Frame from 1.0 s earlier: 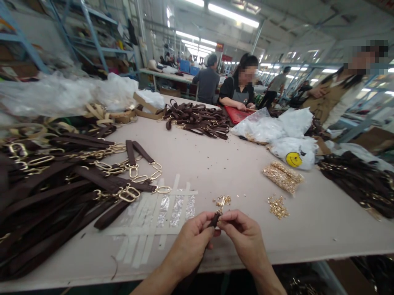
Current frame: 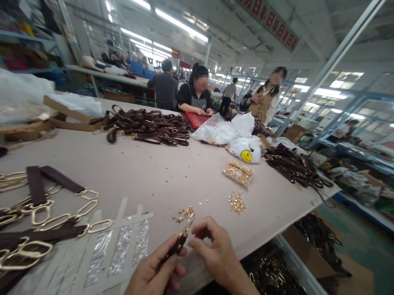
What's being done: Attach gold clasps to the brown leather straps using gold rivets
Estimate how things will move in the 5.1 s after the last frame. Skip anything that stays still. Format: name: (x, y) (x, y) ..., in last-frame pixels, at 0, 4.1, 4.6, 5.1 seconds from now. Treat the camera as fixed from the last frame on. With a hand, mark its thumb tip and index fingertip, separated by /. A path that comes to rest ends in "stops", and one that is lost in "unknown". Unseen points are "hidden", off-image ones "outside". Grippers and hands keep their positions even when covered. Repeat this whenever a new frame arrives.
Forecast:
brown leather strap with gold clasp: (62, 179) (62, 179) (75, 183) (110, 209)
left hand: (178, 252)/(178, 234) outside/(34, 198) (46, 185)/(71, 184) (120, 211)/(125, 203)

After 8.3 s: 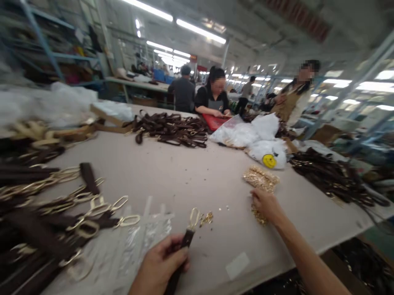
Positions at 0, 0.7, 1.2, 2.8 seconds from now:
brown leather strap with gold clasp: hidden (179, 260) (183, 267) (183, 268)
right hand: (252, 199)/(247, 197) (197, 258)/(192, 262) (199, 261)/(195, 262) (200, 265)/(190, 267)

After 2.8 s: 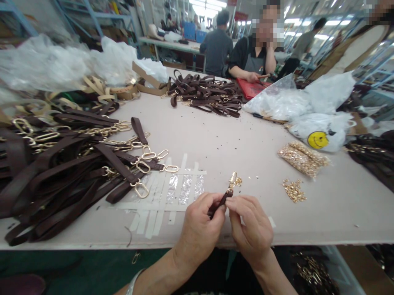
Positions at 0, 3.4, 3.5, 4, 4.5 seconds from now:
brown leather strap with gold clasp: (120, 166) (169, 193) (186, 203) (218, 206) (218, 208)
left hand: (222, 206)/(228, 203) (183, 178)/(184, 188) (200, 193)/(201, 196) (222, 214)/(228, 196) (222, 213)/(232, 207)
right hand: (233, 207)/(226, 205) (237, 192)/(230, 195) (240, 192)/(235, 198) (234, 210)/(233, 210) (227, 211)/(225, 211)

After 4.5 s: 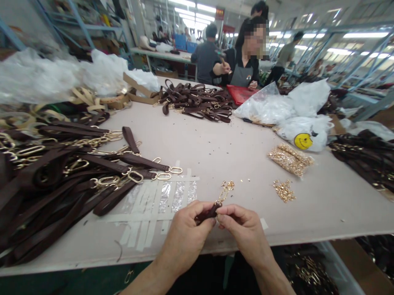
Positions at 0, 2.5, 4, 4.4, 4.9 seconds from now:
left hand: (214, 219)/(224, 212) (213, 214)/(211, 211) (209, 217)/(217, 212) (209, 219)/(217, 216) (139, 181)/(153, 174)
right hand: (219, 216)/(217, 216) (281, 177)/(274, 172) (220, 214)/(218, 215) (216, 212)/(223, 204) unknown

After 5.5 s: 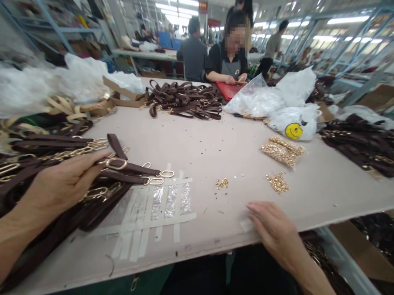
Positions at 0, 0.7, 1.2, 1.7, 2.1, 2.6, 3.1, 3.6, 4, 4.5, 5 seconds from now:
brown leather strap with gold clasp: (89, 168) (172, 227) (193, 214) (196, 214) (205, 213) (201, 211) (198, 209) (197, 212) (195, 218) hidden hidden
left hand: (105, 165)/(112, 152) (183, 210)/(187, 196) (203, 218)/(209, 205) (202, 218)/(206, 209) (208, 218)/(207, 208) unknown
right hand: (255, 218)/(249, 208) (221, 198)/(217, 196) (203, 212)/(205, 212) (204, 216)/(205, 215) (215, 212)/(221, 209) (269, 174)/(263, 174) (244, 186)/(245, 185) (211, 211)/(209, 213) (210, 214)/(214, 212) unknown

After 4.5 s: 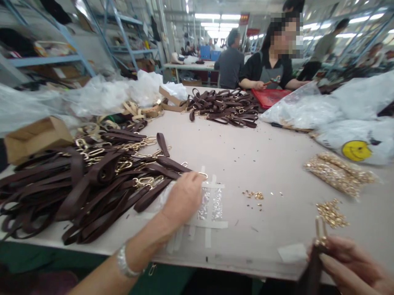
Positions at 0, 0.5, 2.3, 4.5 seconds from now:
brown leather strap with gold clasp: hidden hidden (222, 215) (218, 223)
left hand: (197, 191)/(206, 186) (177, 179)/(181, 177) (232, 215)/(231, 209) (229, 226)/(221, 210)

